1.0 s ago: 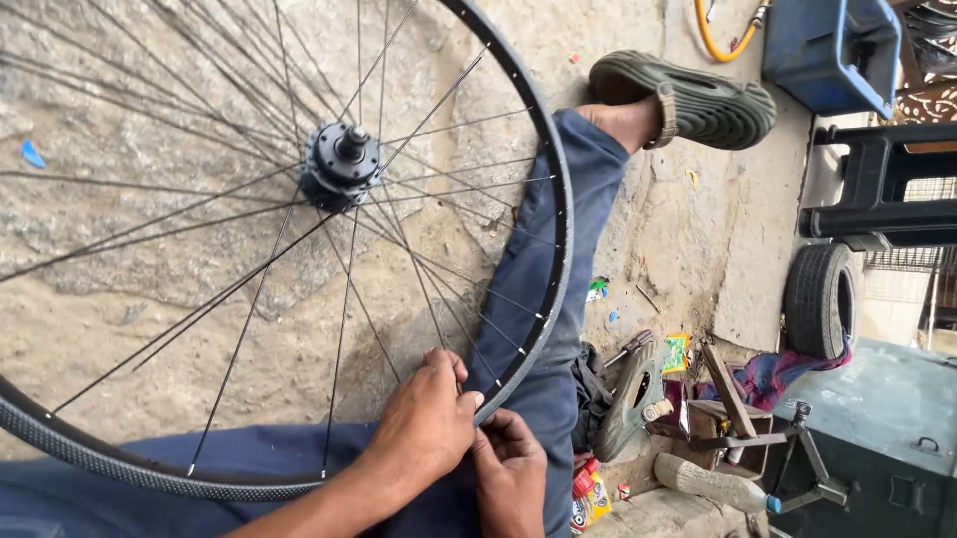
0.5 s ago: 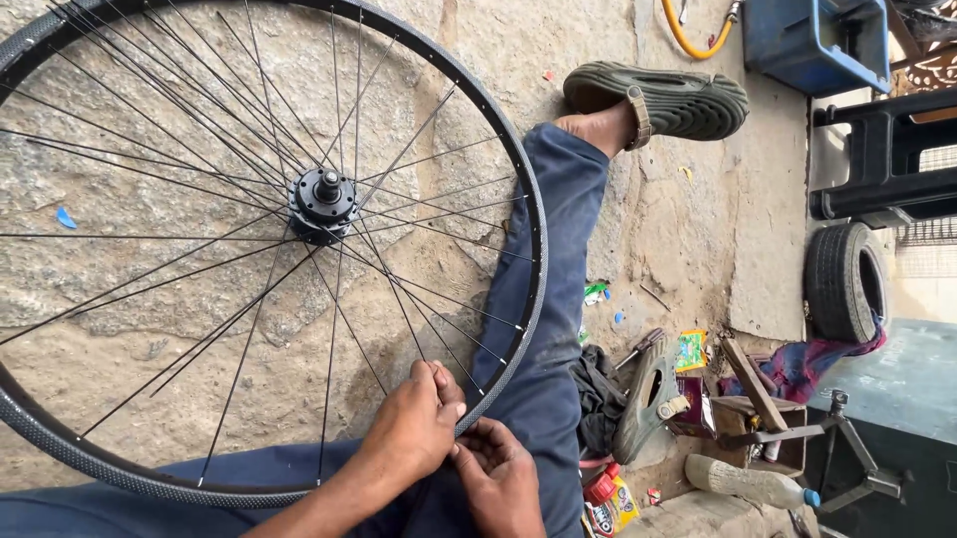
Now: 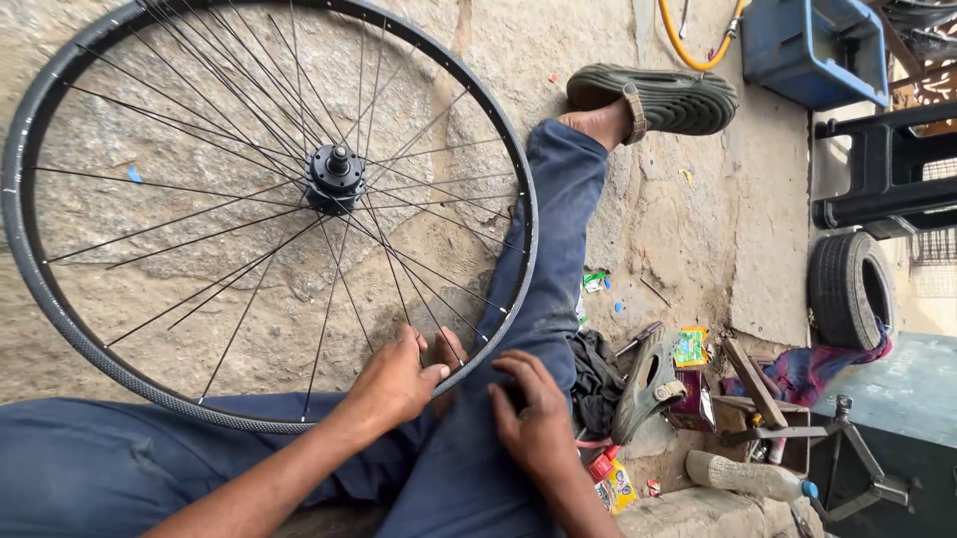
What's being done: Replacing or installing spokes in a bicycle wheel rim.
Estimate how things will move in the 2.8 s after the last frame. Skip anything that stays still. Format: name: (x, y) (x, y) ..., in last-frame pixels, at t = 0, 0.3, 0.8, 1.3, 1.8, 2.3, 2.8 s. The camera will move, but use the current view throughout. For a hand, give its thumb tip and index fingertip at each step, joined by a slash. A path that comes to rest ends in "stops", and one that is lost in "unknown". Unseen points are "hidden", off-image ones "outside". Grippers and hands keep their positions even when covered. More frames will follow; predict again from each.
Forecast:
black spoked bicycle wheel: (317, 191) (301, 197) (340, 199) (330, 185) (319, 190) stops
left hand: (437, 373)/(415, 346) (399, 396)/(377, 360) (221, 356)/(225, 345) (365, 258)/(361, 263) (359, 264)/(366, 277) (357, 269)/(363, 283) (356, 274)/(363, 284)
right hand: (489, 390)/(495, 362) (462, 381)/(452, 341) (306, 449)/(317, 420) (399, 235)/(415, 215) (452, 205)/(447, 183) (390, 234)/(385, 221) (476, 176)/(479, 182)

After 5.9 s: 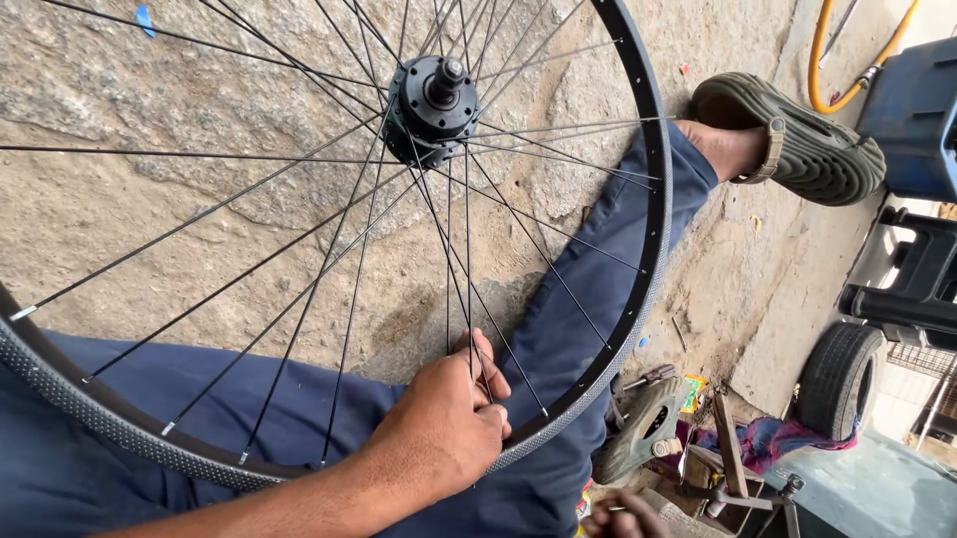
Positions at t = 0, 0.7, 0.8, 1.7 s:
right hand: (629, 521)/(625, 497) (512, 462)/(536, 464) (524, 457)/(546, 459) (510, 439)/(536, 428)

